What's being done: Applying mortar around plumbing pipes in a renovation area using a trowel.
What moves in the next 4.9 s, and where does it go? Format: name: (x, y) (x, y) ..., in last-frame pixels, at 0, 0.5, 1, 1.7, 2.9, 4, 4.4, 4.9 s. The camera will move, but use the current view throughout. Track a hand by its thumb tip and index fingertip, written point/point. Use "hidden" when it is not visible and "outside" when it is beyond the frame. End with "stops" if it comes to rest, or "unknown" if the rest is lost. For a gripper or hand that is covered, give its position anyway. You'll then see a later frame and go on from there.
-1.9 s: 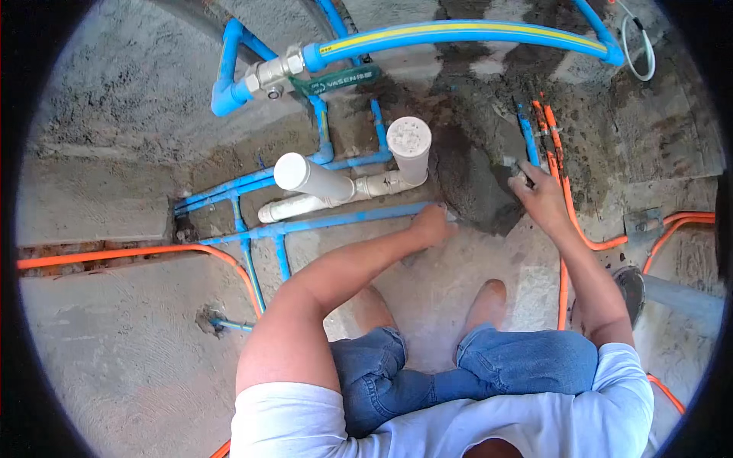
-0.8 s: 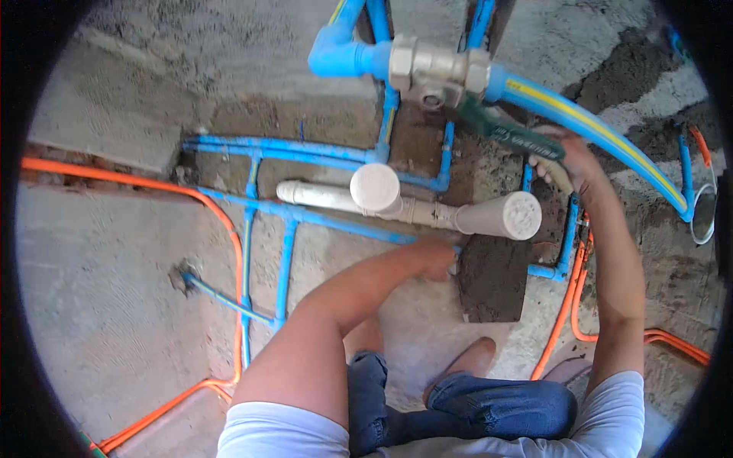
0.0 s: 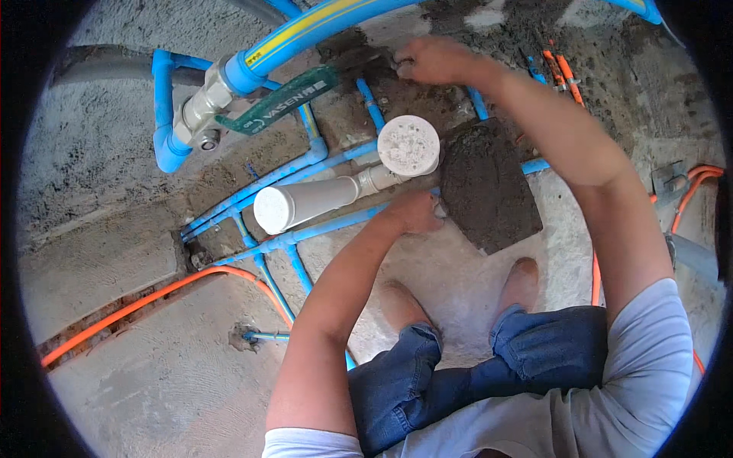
pointed trowel with wooden handle: (369, 61) (403, 43) (374, 42) (414, 52) (349, 53) (356, 60) (424, 46) (407, 70)
right hand: (403, 65)/(402, 56) (440, 52)/(437, 48) (427, 64)/(417, 48) (436, 67)/(437, 75) (390, 50)/(384, 45) (375, 71)/(382, 65) (445, 72)/(452, 65) (430, 84)/(435, 80)

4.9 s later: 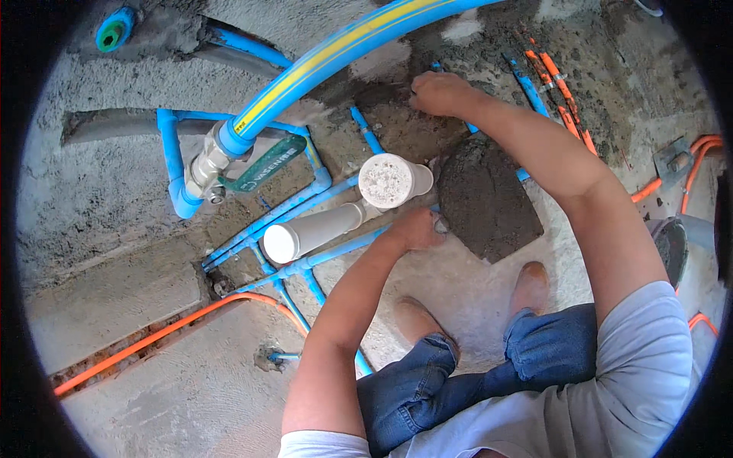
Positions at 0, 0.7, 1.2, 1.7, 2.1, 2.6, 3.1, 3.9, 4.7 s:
pointed trowel with wooden handle: (395, 90) (410, 99) (427, 82) (441, 102) (439, 105) (433, 115) (387, 84) (382, 126) (398, 77)
left hand: (440, 240)/(431, 228) (443, 239)/(432, 229) (444, 239)/(432, 229) (441, 241)/(429, 229) (442, 241)/(432, 227) (439, 241)/(430, 229) (444, 239)/(435, 227) (447, 238)/(439, 228) (452, 239)/(446, 230)
right hand: (419, 102)/(424, 97) (428, 104)/(437, 99) (460, 94)/(464, 83) (466, 111)/(470, 107) (463, 116)/(462, 104) (460, 120)/(462, 112) (411, 89)/(412, 86) (392, 124)/(400, 116) (411, 81)/(413, 66)

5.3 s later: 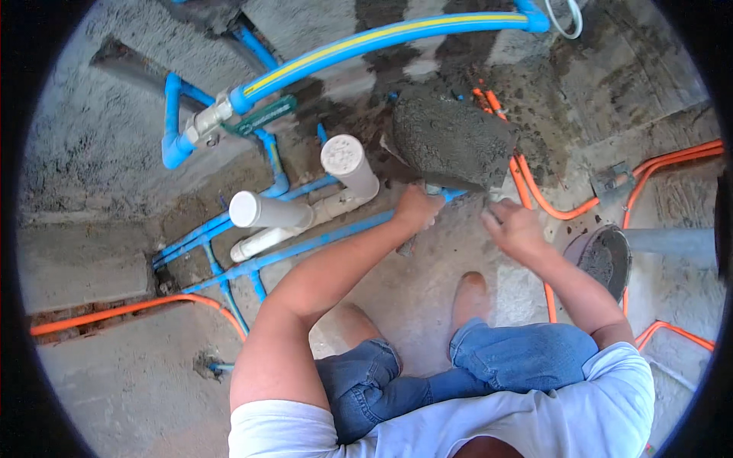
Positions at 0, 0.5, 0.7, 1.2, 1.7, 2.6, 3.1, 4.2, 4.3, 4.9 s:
pointed trowel with wooden handle: (460, 185) (455, 159) (464, 157) (475, 118) (437, 110) (303, 91) (384, 90) (311, 76) (322, 72) (317, 91)
square mortar board (hawk): (451, 140) (434, 119) (454, 124) (439, 136) (440, 175) (428, 199) (431, 188) (431, 180) (434, 176) (420, 188)
left hand: (445, 205)/(436, 209) (432, 183)/(418, 183) (442, 194)/(428, 190) (432, 197)/(420, 198) (412, 225)/(398, 214) (402, 240)/(393, 222) (398, 228)/(390, 216) (403, 222)/(392, 218) (404, 222)/(394, 220) (399, 226)/(390, 224)
right hand: (490, 211)/(498, 208) (494, 192)/(502, 189) (493, 175)/(500, 170) (512, 158)/(519, 162) (477, 125)/(480, 113) (327, 118)/(326, 113) (409, 120)/(413, 121) (349, 77)/(361, 66) (362, 82)/(375, 74) (361, 115)/(371, 116)

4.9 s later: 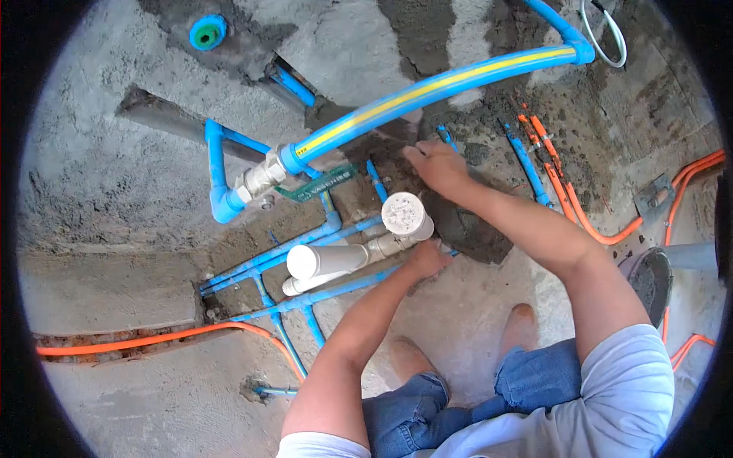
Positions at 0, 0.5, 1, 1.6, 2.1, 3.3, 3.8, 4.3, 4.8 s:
pointed trowel with wooden handle: (361, 128) (527, 222) (519, 207) (533, 207) (528, 177) (332, 102) (402, 112) (636, 293) (632, 302)
square mortar board (hawk): (470, 220) (501, 174) (482, 163) (498, 172) (496, 168) (486, 224) (476, 210) (518, 218) (589, 290)
left hand: (450, 259)/(440, 256) (488, 242)/(477, 237) (489, 224)/(479, 228) (472, 235)/(463, 224) (474, 230)/(460, 221) (467, 263)/(454, 251) (459, 257)/(448, 247) (480, 259)/(469, 250) (545, 306)/(546, 295)
right hand: (408, 152)/(418, 150) (558, 243)/(564, 239) (548, 237)/(556, 234) (564, 223)/(569, 218) (564, 209)/(570, 208) (363, 137)/(354, 128) (427, 145)/(438, 155) (634, 317)/(631, 326) (643, 324)/(643, 325)

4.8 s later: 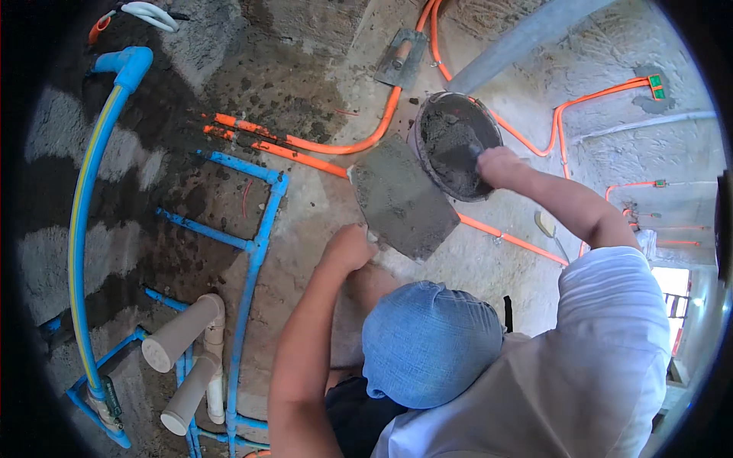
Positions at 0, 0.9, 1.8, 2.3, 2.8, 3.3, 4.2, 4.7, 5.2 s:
pointed trowel with wooden handle: (463, 157) (461, 172) (384, 167) (222, 228) (242, 224) (206, 188) (91, 286) (78, 287) (179, 225)
square mortar board (hawk): (401, 197) (413, 201) (341, 202) (232, 225) (242, 212) (213, 198) (246, 233) (250, 237) (211, 217)
left hand: (372, 250)/(365, 238) (383, 251)/(375, 240) (338, 262)/(327, 257) (269, 283)/(254, 282) (280, 277)/(264, 277) (251, 268)/(233, 269) (284, 274)/(278, 278) (284, 275)/(279, 281) (260, 248)/(263, 254)
right hand: (493, 163)/(494, 163) (455, 169)/(457, 179) (398, 224)/(402, 218) (266, 245)/(273, 227) (280, 228)/(273, 206) (256, 170)/(258, 150) (122, 267)/(113, 260) (111, 292)/(111, 285) (197, 222)/(211, 210)

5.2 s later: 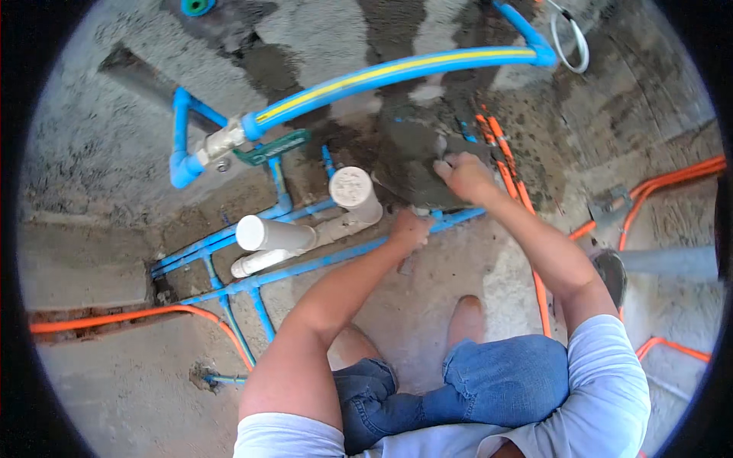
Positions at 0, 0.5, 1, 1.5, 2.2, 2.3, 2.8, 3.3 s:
pointed trowel with wooden handle: (421, 147) (477, 165) (477, 136) (393, 99) (295, 60) (312, 62) (508, 152) (256, 58)
square mortar board (hawk): (424, 166) (452, 182) (443, 149) (439, 193) (434, 206) (435, 204) (434, 195) (430, 199)
left hand: (433, 221)/(427, 226) (443, 238)/(426, 229) (429, 213)/(412, 208) (423, 247)/(410, 241) (417, 251)/(402, 246) (414, 247)/(402, 244) (415, 243)/(407, 246) (411, 239)/(399, 246)
right hand: (439, 161)/(449, 165) (496, 190)/(507, 187) (513, 161)/(522, 159) (425, 113)/(425, 97) (327, 101)/(325, 100) (342, 102)/(344, 101) (523, 200)/(528, 210) (293, 82)/(331, 67)

